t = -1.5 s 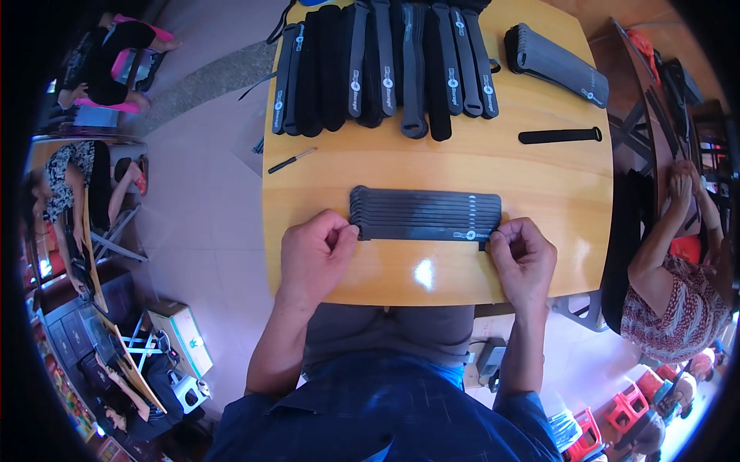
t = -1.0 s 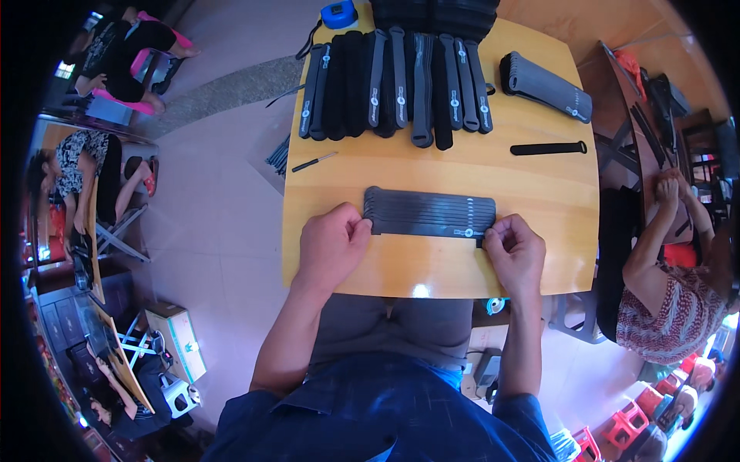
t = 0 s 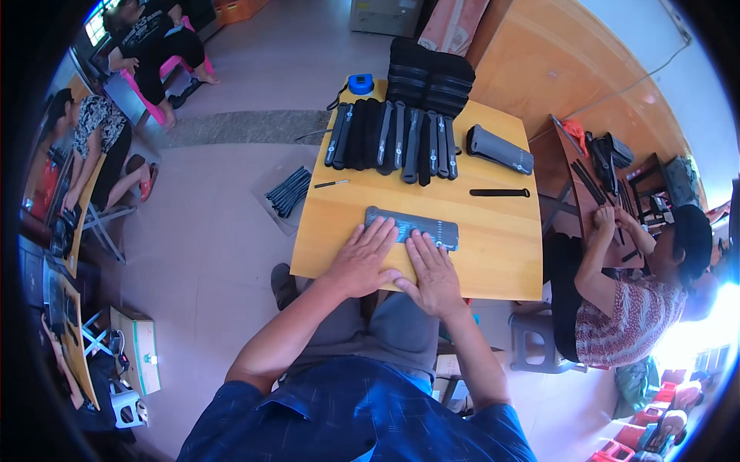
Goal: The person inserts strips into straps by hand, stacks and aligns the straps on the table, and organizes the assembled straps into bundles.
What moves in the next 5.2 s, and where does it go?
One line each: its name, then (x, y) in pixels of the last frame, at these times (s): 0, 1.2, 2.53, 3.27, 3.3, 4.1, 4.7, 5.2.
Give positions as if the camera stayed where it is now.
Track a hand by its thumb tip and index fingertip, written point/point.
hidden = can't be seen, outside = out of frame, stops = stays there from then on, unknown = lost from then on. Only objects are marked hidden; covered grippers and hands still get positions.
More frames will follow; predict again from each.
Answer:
single gray and black strap: (499, 193) (500, 192) (446, 296) (417, 263) (416, 262) (409, 244) stops
left hand: (395, 271)/(392, 228) (371, 266)/(362, 222) (406, 312)/(407, 312) (368, 264)/(370, 267) (367, 262)/(368, 266) (362, 240)/(356, 244) stops
right hand: (398, 280)/(412, 239) (478, 215)/(493, 193) (462, 280)/(470, 277) (473, 264)/(468, 266) (473, 263)/(467, 265) (459, 255)/(459, 263) stops

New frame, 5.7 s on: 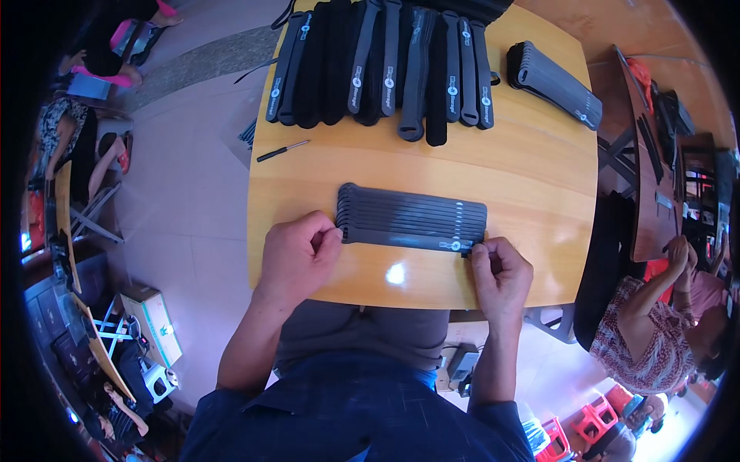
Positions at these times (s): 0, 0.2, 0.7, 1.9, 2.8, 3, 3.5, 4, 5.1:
overlapping stack of gray straps: (412, 215) (412, 215) (412, 215) (412, 215) (410, 199) (419, 206) (405, 203) (418, 210) (408, 207)
single gray and black strap: (407, 239) (406, 239) (407, 237) (412, 220) hidden hidden hidden hidden hidden
left hand: (335, 231)/(329, 239) (333, 231)/(328, 237) (336, 227)/(329, 235) (344, 209)/(336, 213) (436, 194)/(440, 186) (418, 184)/(420, 172) (378, 172)/(369, 144) (373, 170)/(367, 144) (372, 189)/(345, 182)
right hand: (480, 246)/(480, 256) (478, 245)/(479, 254) (480, 240)/(482, 252) (479, 225)/(485, 232) (457, 169)/(476, 129) (463, 170)/(482, 132) (468, 167)/(485, 135) (395, 163)/(388, 116) (462, 227)/(479, 200)

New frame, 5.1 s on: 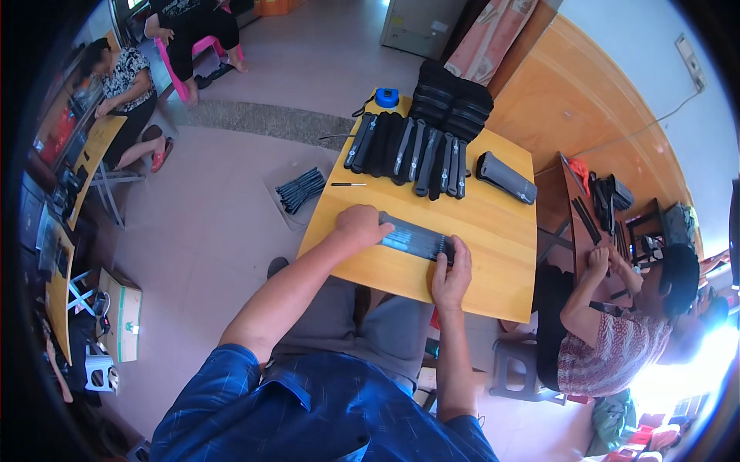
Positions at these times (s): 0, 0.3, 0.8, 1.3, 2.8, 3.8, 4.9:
overlapping stack of gray straps: (412, 238) (414, 238) (429, 233) (479, 242) (455, 298) (435, 315) (506, 167)
left hand: (390, 227)/(371, 224) (388, 226)/(374, 231) (432, 201)/(419, 216) (447, 228)/(435, 233) (421, 308)/(421, 312) (423, 291)/(426, 287) (423, 280)/(425, 275)
right hand: (443, 256)/(454, 237) (443, 256)/(451, 239) (427, 253)/(447, 234) (464, 238)/(464, 237) (505, 281)/(490, 261) (420, 310)/(412, 300) (501, 191)/(505, 146)

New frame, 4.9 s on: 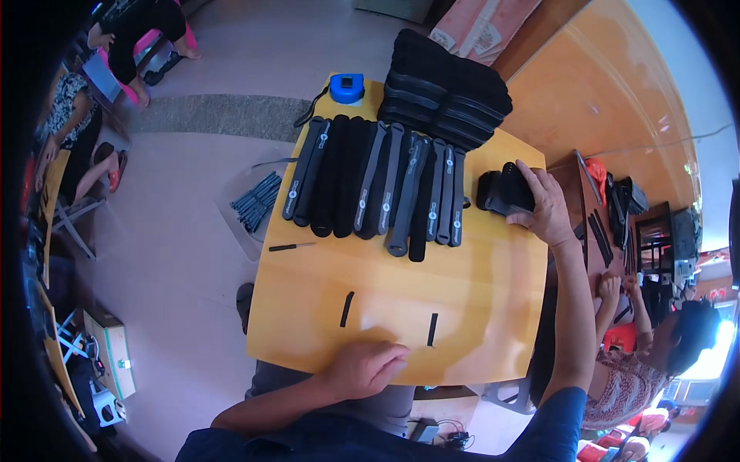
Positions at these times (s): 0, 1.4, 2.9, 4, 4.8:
overlapping stack of gray straps: (519, 191) (506, 198) (518, 199) stops
left hand: (402, 363)/(405, 354) (405, 368)/(408, 360) (406, 358)/(406, 352) (407, 340)/(409, 332) (414, 246)/(409, 211)
right hand: (509, 221)/(519, 161) (483, 214)/(502, 167) (456, 216)/(465, 213) (426, 220)/(433, 230) (418, 220)/(427, 230)

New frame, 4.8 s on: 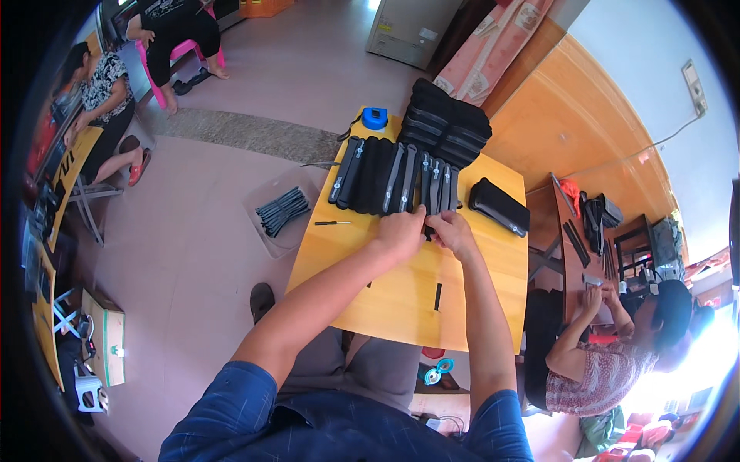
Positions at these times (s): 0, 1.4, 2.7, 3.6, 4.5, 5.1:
narrow bundle of gray straps: (423, 185) (428, 186) (419, 202) (434, 196) (424, 339) (356, 340)
left hand: (423, 236)/(420, 210) (419, 212)/(415, 212) (432, 178)/(419, 163) (435, 190)/(430, 185) (425, 359)/(430, 332) (359, 319)/(356, 297)
right hand: (426, 218)/(432, 228) (419, 225)/(434, 231) (428, 193)/(432, 176) (429, 191)/(432, 180) (427, 188)/(436, 176) (387, 339)/(377, 328)

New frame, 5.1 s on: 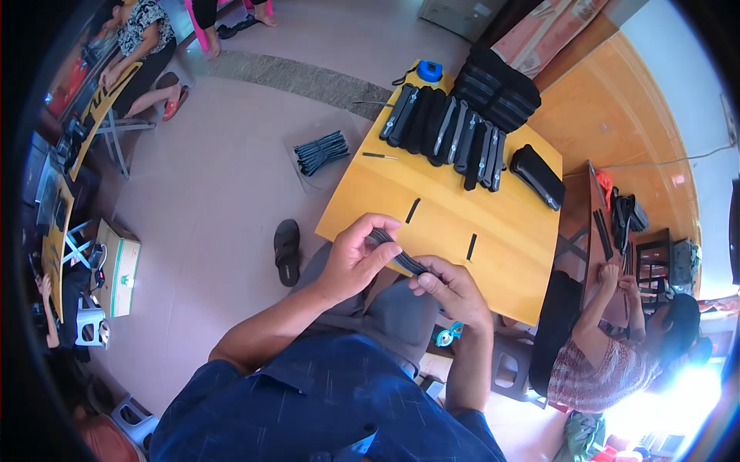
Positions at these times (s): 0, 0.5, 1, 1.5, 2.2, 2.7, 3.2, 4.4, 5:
narrow bundle of gray straps: (400, 255) (403, 266) (412, 265) (416, 259) (415, 253) (415, 262) (416, 264) (411, 261) (411, 260)
small black screwdriver: (378, 156) (378, 156) (378, 156) (378, 156) (385, 208) (391, 249) (394, 255) (381, 249) (376, 247)
left hand: (397, 248)/(397, 225) (381, 260)/(385, 238) (386, 260)/(393, 247) (369, 194)/(374, 174) (368, 194)/(366, 193) (385, 250)/(381, 248) (387, 258)/(386, 256) (373, 248)/(376, 238) (368, 246)/(376, 238)
right hand: (420, 275)/(409, 265) (414, 282)/(425, 271) (406, 273)/(416, 258) (410, 263)/(413, 252) (410, 256)/(415, 245) (406, 259)/(410, 250) (404, 262)/(409, 254) stops

